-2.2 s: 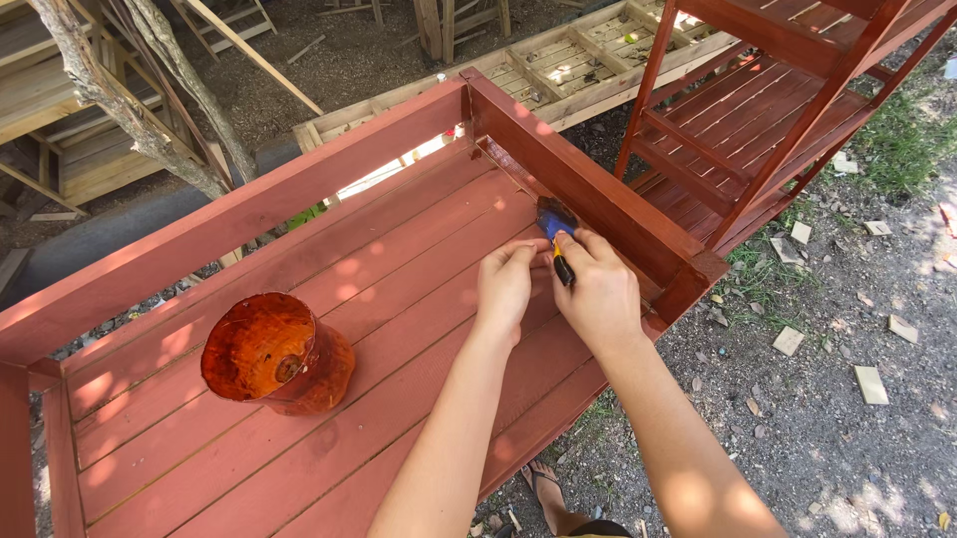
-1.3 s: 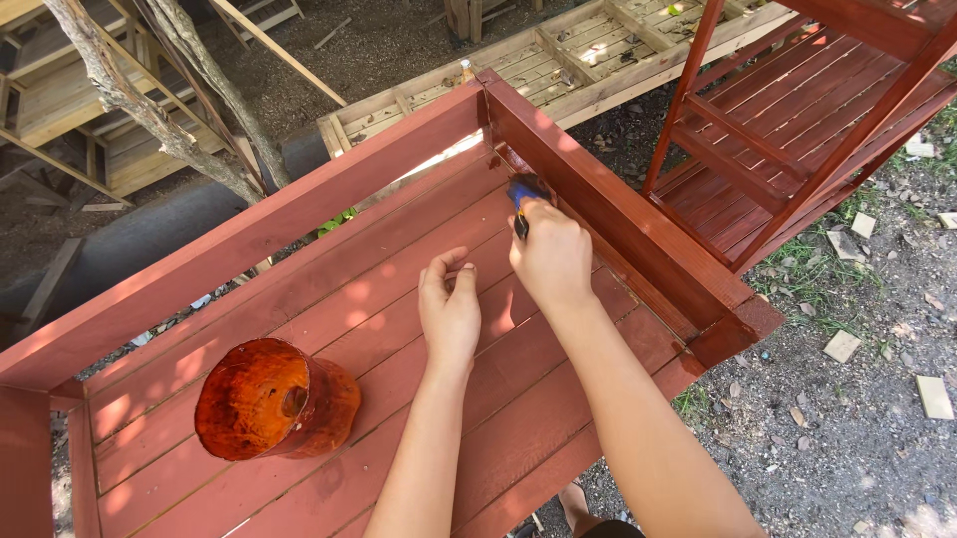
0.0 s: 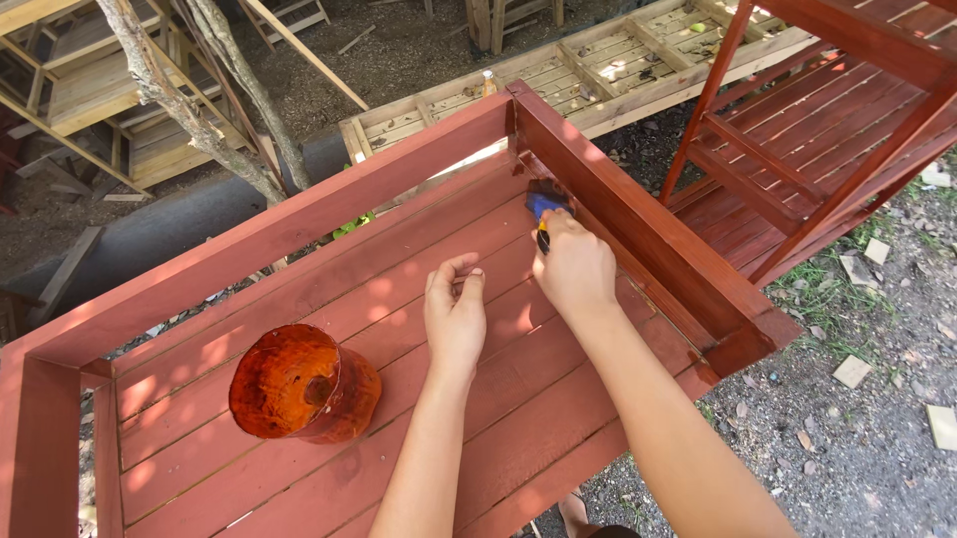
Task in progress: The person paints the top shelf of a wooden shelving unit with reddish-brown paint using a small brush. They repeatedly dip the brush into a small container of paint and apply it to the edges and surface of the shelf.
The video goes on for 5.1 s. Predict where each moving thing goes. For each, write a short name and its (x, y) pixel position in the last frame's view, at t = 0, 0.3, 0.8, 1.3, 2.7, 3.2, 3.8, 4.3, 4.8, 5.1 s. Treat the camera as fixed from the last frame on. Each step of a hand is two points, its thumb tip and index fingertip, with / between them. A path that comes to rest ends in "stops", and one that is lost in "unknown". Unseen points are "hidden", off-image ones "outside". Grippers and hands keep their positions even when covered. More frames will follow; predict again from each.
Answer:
blue and yellow paintbrush: (546, 215) (610, 291) (669, 371) (630, 323) (655, 324) (660, 352) (614, 354) (635, 341) (637, 339) (645, 331)
left hand: (476, 272)/(477, 261) (503, 296)/(505, 283) (588, 384)/(573, 339) (577, 374)/(560, 327) (563, 371)/(546, 318) (564, 371)/(547, 324) (578, 335)/(594, 347) (628, 362)/(605, 347) (632, 356)/(621, 342) (630, 342)/(623, 325)
right hand: (537, 239)/(550, 220) (603, 314)/(618, 293) (650, 394)/(673, 372) (620, 351)/(631, 321) (637, 353)/(649, 337) (621, 385)/(639, 360) (606, 394)/(603, 375) (613, 421)/(609, 429) (604, 424)/(601, 428) (604, 425)/(601, 429)

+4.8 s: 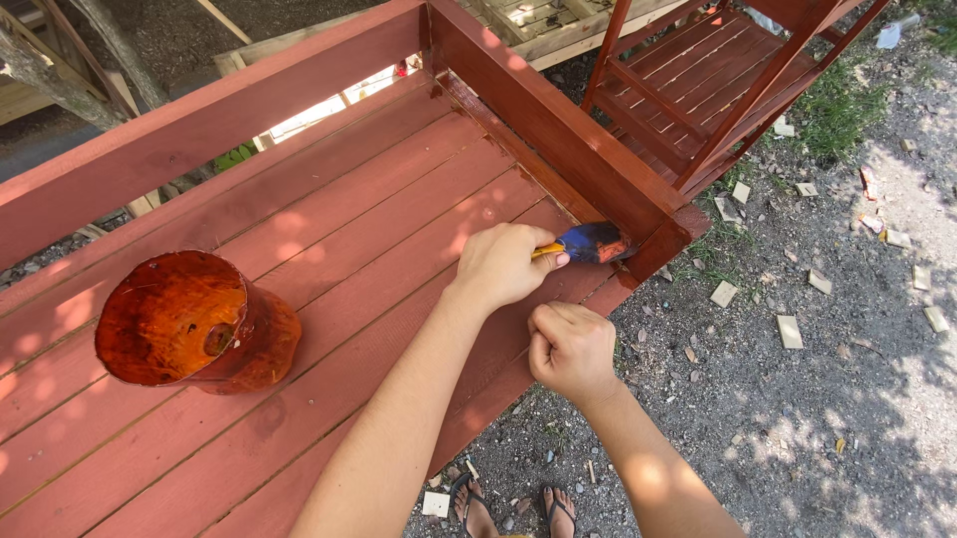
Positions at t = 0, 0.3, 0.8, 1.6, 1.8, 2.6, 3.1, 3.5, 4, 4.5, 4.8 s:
blue and yellow paintbrush: (570, 245) (576, 238) (579, 234) (567, 242) (563, 230) (590, 239) (593, 278) (684, 344) (759, 356) (820, 283) (844, 227)
left hand: (566, 261)/(554, 251) (562, 250)/(555, 236) (574, 247)/(561, 239) (557, 259)/(540, 246) (560, 245)/(541, 241) (566, 250)/(564, 242) (584, 314)/(570, 303) (698, 398)/(687, 387) (809, 416)/(766, 409) (712, 323)/(679, 299) (660, 294)/(632, 266)
right hand: (543, 328)/(541, 330) (543, 328)/(541, 331) (543, 328)/(541, 329) (545, 329)/(549, 331) (545, 331)/(548, 331) (564, 360)/(563, 361) (642, 365)/(644, 339) (655, 367)/(679, 333) (712, 358)/(776, 340) (775, 289)/(802, 246) (803, 244)/(815, 201)

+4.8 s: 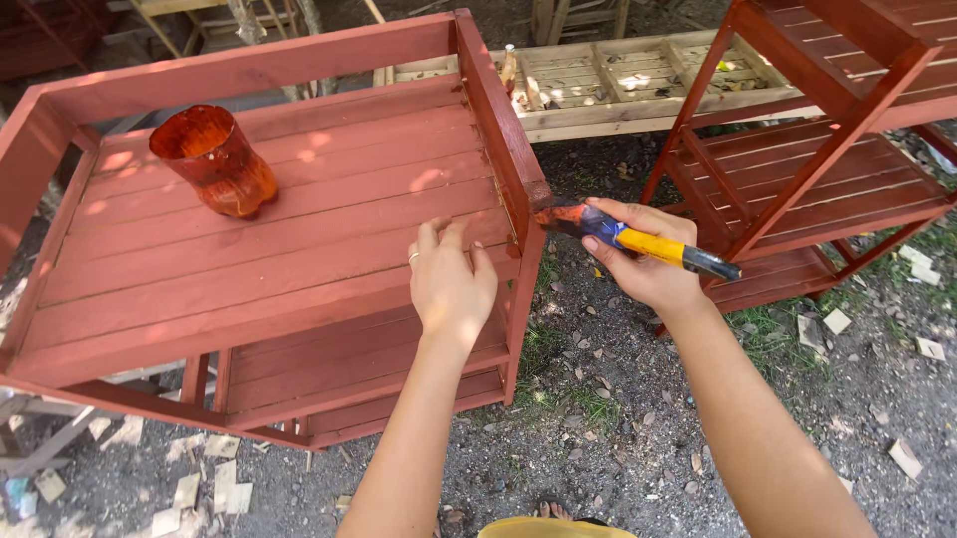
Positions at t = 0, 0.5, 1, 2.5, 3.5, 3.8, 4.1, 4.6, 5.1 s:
blue and yellow paintbrush: (621, 236) (586, 261) (575, 269) (615, 219) (650, 181) (585, 261) (566, 262) (543, 293) (560, 290)
left hand: (475, 250)/(466, 223) (488, 274)/(473, 246) (496, 286)/(485, 253) (514, 286)/(495, 242) (507, 277)/(468, 232) (497, 287)/(456, 243) (502, 294)/(462, 250) (508, 300)/(461, 255) (498, 311)/(452, 263)
right hand: (587, 241)/(594, 204) (568, 268)/(558, 242) (564, 276)/(553, 249) (588, 224)/(592, 191) (615, 198)/(619, 157) (570, 269)/(566, 245) (567, 273)/(556, 248) (551, 301)/(536, 279) (561, 298)/(551, 273)

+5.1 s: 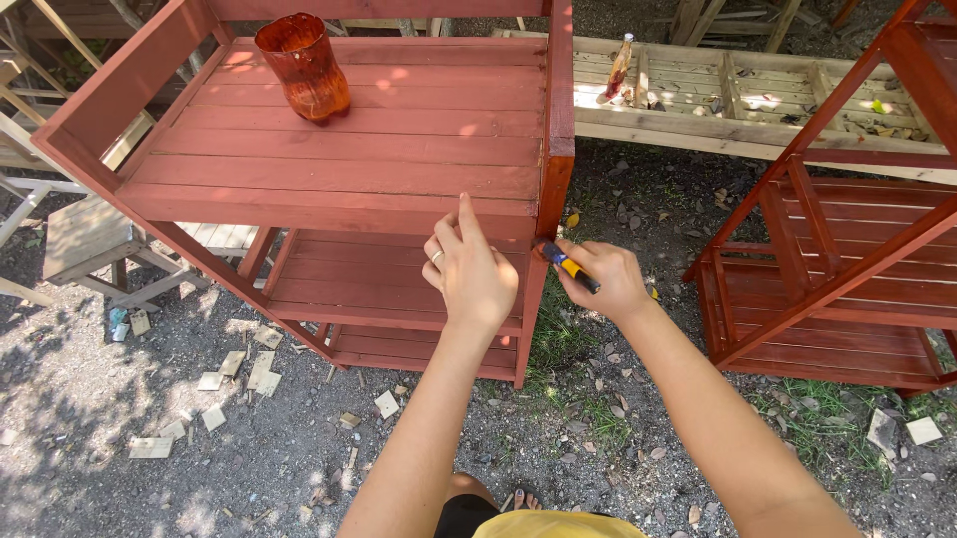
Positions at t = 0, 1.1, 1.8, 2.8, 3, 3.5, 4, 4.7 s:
blue and yellow paintbrush: (561, 259) (551, 211) (678, 177) (620, 225) (618, 249) (618, 246) (618, 235) (614, 242)
left hand: (492, 259)/(460, 200) (486, 229)/(463, 158) (534, 220)/(508, 155) (541, 255)/(511, 206) (547, 266)/(519, 217) (546, 266)/(519, 219) (545, 264)/(517, 215) (558, 259)/(533, 208)
right hand: (560, 268)/(555, 239) (557, 226)/(552, 196) (642, 170)/(666, 178) (597, 224)/(608, 230) (596, 243)/(607, 245) (595, 247)/(599, 242) stops

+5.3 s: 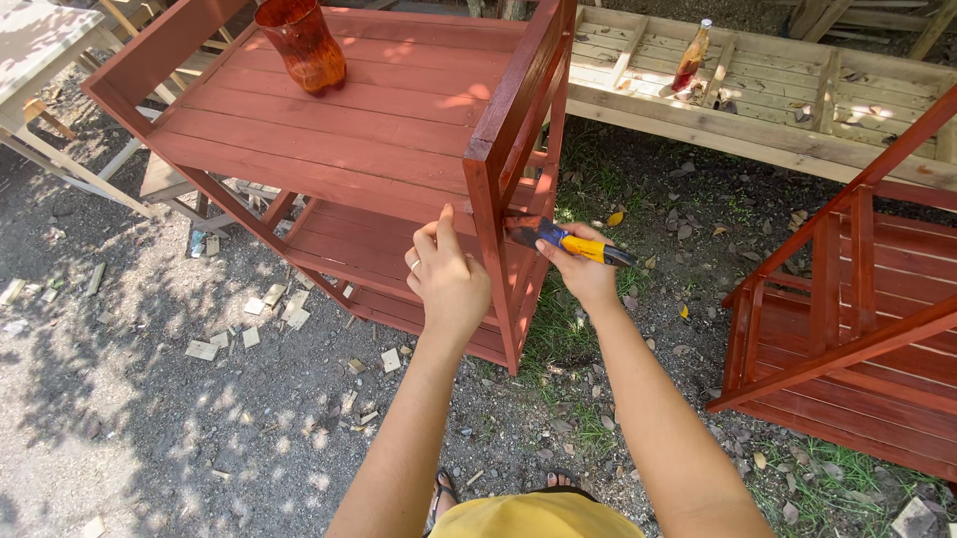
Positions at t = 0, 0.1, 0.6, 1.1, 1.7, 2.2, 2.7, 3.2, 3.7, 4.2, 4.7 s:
blue and yellow paintbrush: (564, 239) (565, 233) (563, 222) (570, 210) (562, 218) (560, 216) (560, 217) (562, 249) (614, 232) (607, 220) (577, 225)
left hand: (465, 265)/(446, 209) (463, 264)/(442, 208) (457, 268)/(436, 212) (453, 264)/(430, 213) (462, 261)/(439, 208) (463, 256)/(440, 204) (458, 257)/(435, 205) (465, 250)/(437, 197) (537, 236)/(522, 204) (510, 223)/(499, 189) (471, 214)/(449, 174)
right hand: (539, 244)/(549, 236) (541, 240)/(549, 228) (541, 234)/(547, 213) (552, 218)/(568, 203) (543, 232)/(549, 210) (541, 230)/(549, 212) (541, 225)/(553, 208) (543, 257)/(550, 234) (585, 230)/(603, 218) (575, 217)/(593, 203) (543, 211)/(574, 178)

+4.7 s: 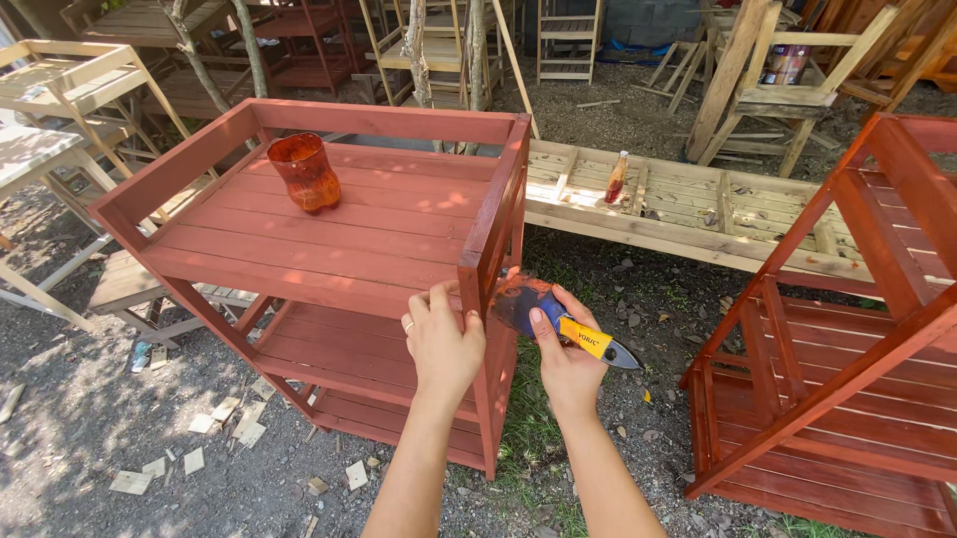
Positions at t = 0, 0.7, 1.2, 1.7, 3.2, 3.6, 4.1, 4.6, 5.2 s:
blue and yellow paintbrush: (562, 321) (426, 319) (369, 269) (383, 207) (309, 188) (323, 190) (361, 207) (376, 204) (404, 203)
cut plastic bottle paint container: (305, 173) (305, 173) (305, 173) (305, 173) (341, 189) (377, 209) (406, 232) (431, 227) (440, 224)
left hand: (472, 316)/(452, 284) (365, 326)/(349, 287) (314, 271)/(300, 237) (314, 195)/(298, 174) (313, 210)/(304, 158) (347, 234)/(338, 171) (380, 258)/(371, 192) (408, 252)/(398, 191) (420, 248)/(412, 190)
right hand: (535, 312)/(556, 285) (415, 320)/(441, 287) (358, 269)/(378, 244) (378, 208)/(390, 190) (302, 185)/(323, 186) (317, 181)/(331, 185) (346, 211)/(369, 203) (370, 203)/(383, 190) (401, 201)/(412, 190)

